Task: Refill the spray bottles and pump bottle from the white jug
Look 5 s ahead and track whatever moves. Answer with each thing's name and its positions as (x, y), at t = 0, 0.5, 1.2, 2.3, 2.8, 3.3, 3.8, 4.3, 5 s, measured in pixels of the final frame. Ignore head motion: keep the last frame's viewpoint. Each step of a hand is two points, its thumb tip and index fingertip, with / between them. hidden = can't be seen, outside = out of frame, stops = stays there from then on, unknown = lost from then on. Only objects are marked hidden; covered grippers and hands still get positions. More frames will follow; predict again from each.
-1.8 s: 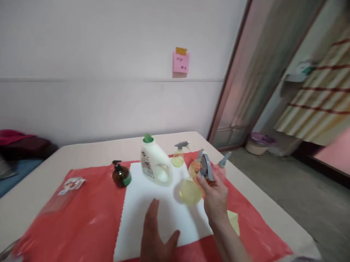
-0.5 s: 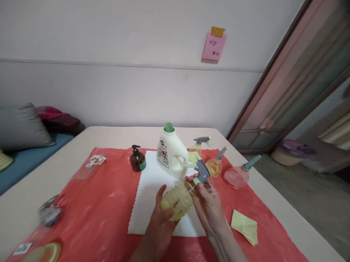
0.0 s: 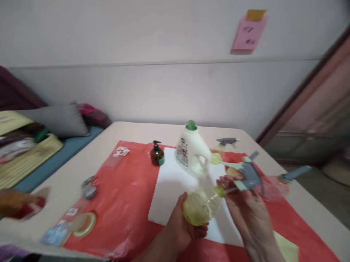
yellow ribbed spray bottle body: (200, 207) (178, 182) (160, 171) (163, 174) (193, 181) (221, 143) (215, 136) (215, 134) (214, 130)
gray trigger spray head with tube: (248, 177) (213, 191) (185, 203) stops
left hand: (184, 191)/(205, 208) (165, 178)/(181, 183) (155, 171)/(162, 169) (158, 173)/(168, 174) unknown

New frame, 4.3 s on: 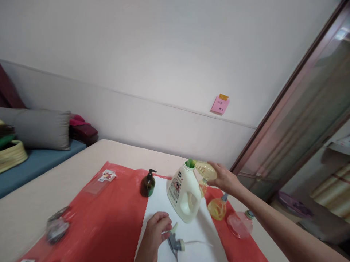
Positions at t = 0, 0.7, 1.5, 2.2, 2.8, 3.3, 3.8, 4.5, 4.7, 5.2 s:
yellow ribbed spray bottle body: (205, 171) (205, 168) (202, 167) (198, 160) (196, 158) (208, 182) (193, 197) (174, 217) (181, 229) (183, 230)
gray trigger spray head with tube: (175, 244) (175, 244) (175, 244) (175, 244) (175, 244) (175, 244) (175, 244) (251, 206) (245, 206) (240, 205)
right hand: (210, 180)/(208, 163) (213, 178)/(207, 160) (212, 175)/(205, 160) (208, 160)/(196, 156) (201, 156)/(193, 156) (205, 190)/(210, 175) (184, 236)/(177, 221) (241, 211)/(239, 207) (242, 211)/(240, 211) (235, 212)/(236, 207)

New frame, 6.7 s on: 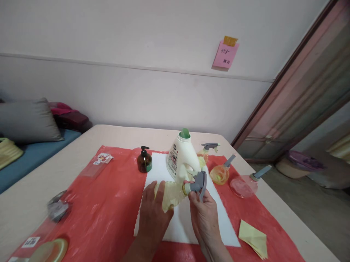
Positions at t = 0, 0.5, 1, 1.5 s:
yellow ribbed spray bottle body: (171, 195) (178, 201) (179, 203) (181, 205)
gray trigger spray head with tube: (199, 184) (201, 186) (191, 175) (201, 186)
left hand: (165, 200)/(163, 182) (176, 211)/(171, 189) (183, 220)/(176, 192) (184, 221)/(176, 193)
right hand: (190, 191)/(190, 183) (188, 190)/(189, 184) (198, 187)/(186, 176) (187, 196)/(182, 182)

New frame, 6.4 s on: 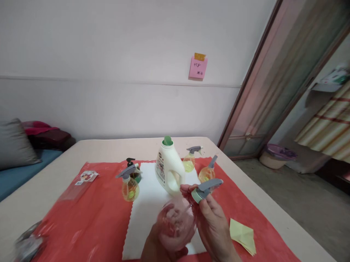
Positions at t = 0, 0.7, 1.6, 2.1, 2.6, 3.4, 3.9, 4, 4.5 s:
pink spray bottle body: (177, 223) hidden (160, 206) (153, 170) (153, 152) (153, 147) (155, 144) stops
gray trigger spray head with green collar: (206, 189) (208, 187) (242, 177) (209, 177) (215, 176) stops
right hand: (202, 198)/(192, 189) (202, 194)/(193, 186) (232, 177)/(224, 173) (207, 180)/(201, 180) (211, 180)/(205, 184) (213, 179)/(205, 182) (211, 179)/(203, 181) stops

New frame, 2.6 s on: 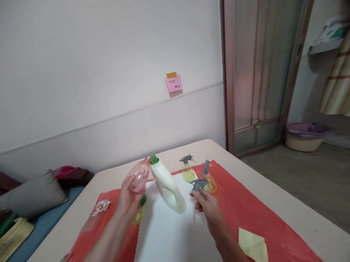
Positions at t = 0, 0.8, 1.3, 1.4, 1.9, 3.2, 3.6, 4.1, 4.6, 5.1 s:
pink spray bottle body: (138, 175) (137, 171) (137, 168) (137, 168) (138, 167) (136, 163) (136, 161) (135, 160) (135, 158) (137, 157)
left hand: (137, 175)/(134, 174) (140, 169)/(129, 167) (141, 167)/(129, 164) (142, 167)/(129, 162) (143, 167)/(129, 161) (141, 164)/(127, 157) (141, 162)/(127, 154) (140, 161)/(126, 152) (141, 160)/(126, 150) (142, 159)/(128, 148)

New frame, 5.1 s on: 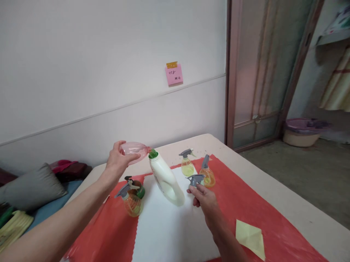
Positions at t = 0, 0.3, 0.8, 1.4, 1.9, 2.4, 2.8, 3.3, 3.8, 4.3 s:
pink spray bottle body: (135, 151) (135, 151) (135, 147) (140, 144) (144, 144) (147, 146) (150, 204) (163, 224) (158, 226) (153, 227)
gray trigger spray head with green collar: (196, 180) (196, 180) (196, 180) (196, 180) (195, 180) (196, 180) (201, 175) (196, 175) (168, 195) (170, 197)
left hand: (139, 153)/(125, 141) (139, 153)/(125, 141) (140, 150)/(127, 135) (144, 146)/(133, 127) (149, 147)/(143, 128) (152, 153)/(145, 132) (141, 206)/(142, 198) (151, 222)/(154, 210) (152, 212)/(159, 203) (161, 240)/(142, 218)
right hand: (191, 185)/(189, 189) (191, 186)/(190, 190) (191, 186)/(190, 187) (191, 185)/(190, 189) (190, 185)/(189, 190) (190, 185)/(190, 191) (198, 177)/(197, 180) (191, 180)/(191, 175) (163, 204)/(161, 199) (164, 202)/(166, 197)

